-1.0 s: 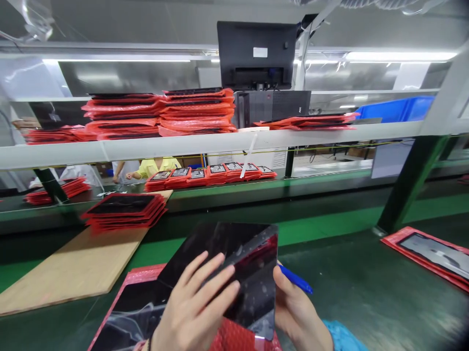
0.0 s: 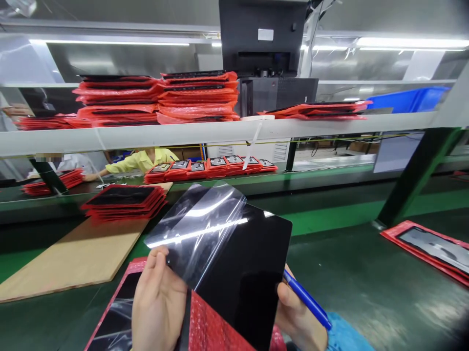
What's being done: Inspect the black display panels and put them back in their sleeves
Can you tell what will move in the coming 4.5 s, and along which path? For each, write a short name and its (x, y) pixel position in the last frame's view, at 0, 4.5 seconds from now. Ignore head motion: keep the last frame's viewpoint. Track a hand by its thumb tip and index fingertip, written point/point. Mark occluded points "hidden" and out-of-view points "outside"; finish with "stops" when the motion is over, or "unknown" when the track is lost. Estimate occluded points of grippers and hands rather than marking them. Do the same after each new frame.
black display panel: (224, 261) (252, 291)
blue pen: (308, 299) (312, 264)
left hand: (161, 251)/(164, 245) (205, 300)/(190, 251)
right hand: (277, 289)/(252, 251) (277, 240)/(285, 240)

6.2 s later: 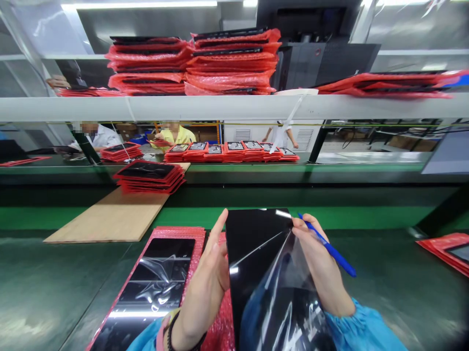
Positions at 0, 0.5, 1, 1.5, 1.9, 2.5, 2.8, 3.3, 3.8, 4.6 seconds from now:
black display panel: (273, 288) (292, 308) (249, 299) (247, 296) (242, 290) (200, 292) (146, 294) (163, 290) stops
black display panel: hidden hidden hidden hidden hidden (261, 295) (261, 295) (261, 295) (261, 295) (259, 270)
red bubble-wrap sleeve: (222, 322) (222, 322) (222, 322) (222, 322) (247, 279) (208, 283) (158, 289) (177, 286) stops
blue pen: (328, 246) (350, 264) (308, 249) (304, 297) (280, 294) (294, 297) (298, 307) (298, 313) (294, 312) (359, 308)
right hand: (294, 226)/(305, 218) (314, 228)/(322, 226) (290, 237)/(288, 238) (285, 278)/(278, 272) (269, 299)/(263, 295) (279, 295)/(273, 286) (287, 295)/(271, 284) (265, 303)/(277, 312) (268, 304)/(281, 313) (308, 262)/(293, 269)

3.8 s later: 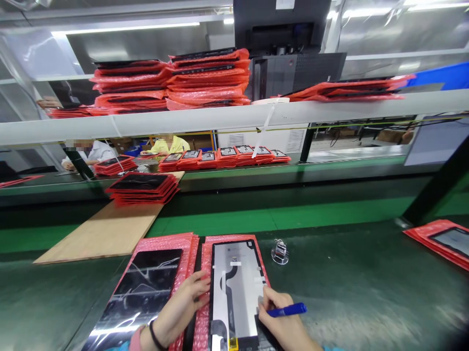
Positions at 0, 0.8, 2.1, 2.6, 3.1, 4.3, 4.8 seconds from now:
black display panel: (237, 294) (235, 269) (238, 251) (263, 242) (216, 232) (205, 249) (203, 253)
blue pen: (284, 311) (336, 299) hidden (347, 286) (311, 291) (327, 308) (327, 303)
left hand: (209, 283)/(209, 271) (212, 245)/(208, 231) (243, 293)/(259, 289) (206, 238)/(205, 244) (165, 229)/(171, 226) unknown
right hand: (259, 306)/(272, 313) (290, 259)/(279, 267) unknown

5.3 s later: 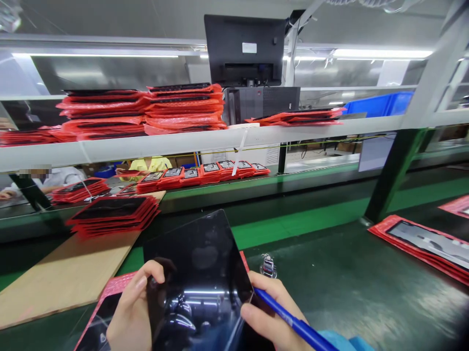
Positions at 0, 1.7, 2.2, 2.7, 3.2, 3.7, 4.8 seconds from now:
black display panel: (198, 292) (226, 302) (236, 292) (232, 300) (224, 308) (226, 313) (223, 333)
blue pen: (293, 322) (312, 287) (294, 270) (298, 268) (296, 255) (298, 257) (282, 261)
right hand: (242, 309)/(233, 293) (280, 277)/(293, 278) (262, 252)/(271, 243) (261, 250)/(269, 241) (266, 242)/(273, 233) (264, 245)/(270, 236) (264, 254)/(263, 253)

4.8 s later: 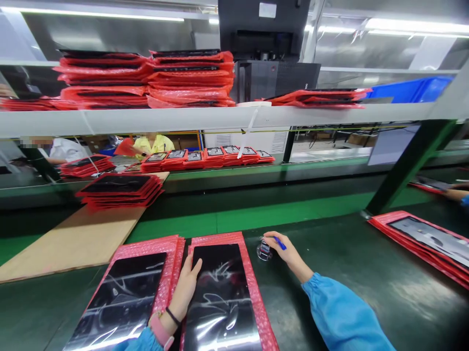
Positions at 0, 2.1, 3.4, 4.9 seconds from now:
black display panel: (220, 297) (119, 306) stops
black display panel: hidden (222, 297) (224, 297) (231, 250)
red bubble-wrap sleeve: (226, 291) (131, 298) (126, 281) (126, 281)
blue pen: (279, 243) (274, 309) (280, 298) (300, 256)
left hand: (200, 256)/(195, 248) (99, 298)/(97, 287) (216, 290)/(210, 270) (226, 287)/(240, 268)
right hand: (262, 236)/(261, 235) (242, 303)/(250, 313) (255, 280)/(250, 295) (273, 249)/(258, 244)

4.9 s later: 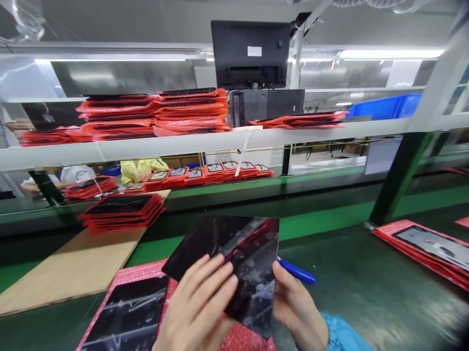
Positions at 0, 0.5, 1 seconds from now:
black display panel: (231, 268) (235, 259) (241, 260)
blue pen: (297, 271) (306, 282) (315, 295)
left hand: (227, 308)/(240, 286) (227, 317)/(231, 313) (195, 268)/(197, 271)

